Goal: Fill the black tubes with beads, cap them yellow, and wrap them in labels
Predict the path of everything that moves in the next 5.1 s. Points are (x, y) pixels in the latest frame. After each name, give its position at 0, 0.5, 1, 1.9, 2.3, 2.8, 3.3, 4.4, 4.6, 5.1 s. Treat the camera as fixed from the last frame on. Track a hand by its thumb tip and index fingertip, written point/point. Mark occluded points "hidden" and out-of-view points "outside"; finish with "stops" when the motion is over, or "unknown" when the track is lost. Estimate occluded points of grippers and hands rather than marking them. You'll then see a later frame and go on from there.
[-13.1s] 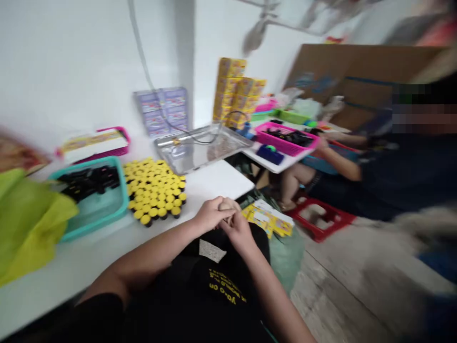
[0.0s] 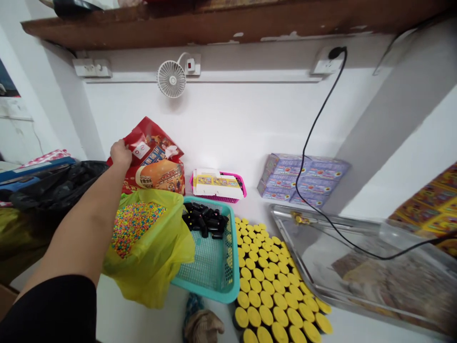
red tote bag: (151, 160) (199, 194) stops

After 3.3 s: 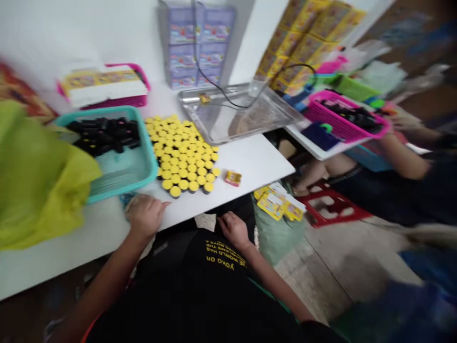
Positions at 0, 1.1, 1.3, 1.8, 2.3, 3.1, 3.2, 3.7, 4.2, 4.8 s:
stack of yellow labels: (233, 177) (234, 177) (233, 179) (241, 198) (239, 204) (244, 231) (237, 208) (255, 208) (254, 191) (250, 188)
left hand: (166, 202)/(157, 213) (209, 211)/(208, 212) (233, 204)/(229, 203) (238, 197)/(235, 198) (242, 209)/(230, 211) (239, 229)/(234, 229) (233, 212)/(230, 214) (241, 206)/(247, 201) (246, 189)/(241, 189) (247, 186)/(240, 187)
right hand: (217, 217)/(221, 225) (231, 180)/(236, 174) (225, 181)/(233, 177) (247, 198)/(247, 196) (241, 201)/(240, 205) (260, 223)/(258, 223) (269, 224)/(271, 226) (255, 201)/(244, 199) (250, 193)/(254, 187) (258, 183)/(250, 182)

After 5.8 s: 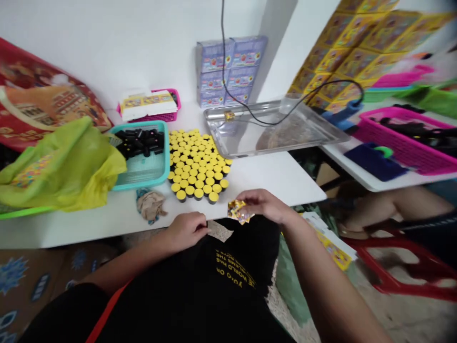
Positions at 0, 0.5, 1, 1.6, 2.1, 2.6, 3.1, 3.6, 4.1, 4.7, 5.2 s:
stack of yellow labels: (239, 211) (178, 210) (180, 208) (177, 206) stops
single yellow label sleeve: hidden hidden hidden hidden (198, 216) (194, 212) (191, 213) (193, 218) (195, 230) (190, 224) (198, 210)
black tube with yellow cap: (214, 197) (214, 197) (214, 197) (214, 197) (214, 197) (214, 199) (202, 211) (202, 211) (200, 213) (197, 220) (199, 214)
left hand: (210, 228)/(204, 232) (182, 218)/(179, 216) (189, 210)/(178, 212) (177, 209)/(175, 209) (178, 212)/(175, 207) (196, 217)/(186, 224) (200, 219)/(193, 223) (202, 220)/(200, 216) (202, 221)/(199, 220) (195, 208)/(200, 215) (199, 204)/(199, 204)
right hand: (235, 213)/(230, 207) (186, 210)/(183, 205) (199, 213)/(199, 215) (195, 210)/(200, 213) (197, 215)/(203, 218) (211, 200)/(219, 198) (206, 211)/(213, 205) (202, 211)/(211, 206) (199, 215)/(206, 211) (198, 225)/(202, 216) (202, 220)/(201, 207)

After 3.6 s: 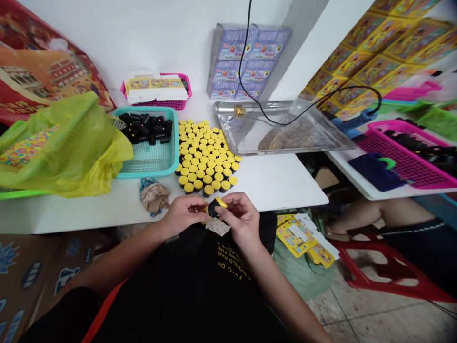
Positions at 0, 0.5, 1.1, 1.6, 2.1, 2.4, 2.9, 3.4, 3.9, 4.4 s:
single yellow label sleeve: (204, 213) (206, 226) (202, 220) (210, 205) (214, 202) stops
black tube with yellow cap: (216, 207) (213, 209) (210, 216) (212, 210) (214, 208) (213, 207) (215, 207) stops
left hand: (214, 216)/(210, 211) (216, 217)/(209, 215) (209, 204)/(211, 211) (213, 200)/(211, 199) (214, 199)/(213, 203) (211, 195)/(213, 198) (213, 197)/(216, 200) (209, 195)/(214, 199) (213, 199)/(214, 204) (215, 200)/(215, 206)
right hand: (216, 207)/(224, 202) (212, 211)/(219, 207) (210, 221)/(215, 212) (214, 216)/(215, 203) (218, 215)/(217, 206) stops

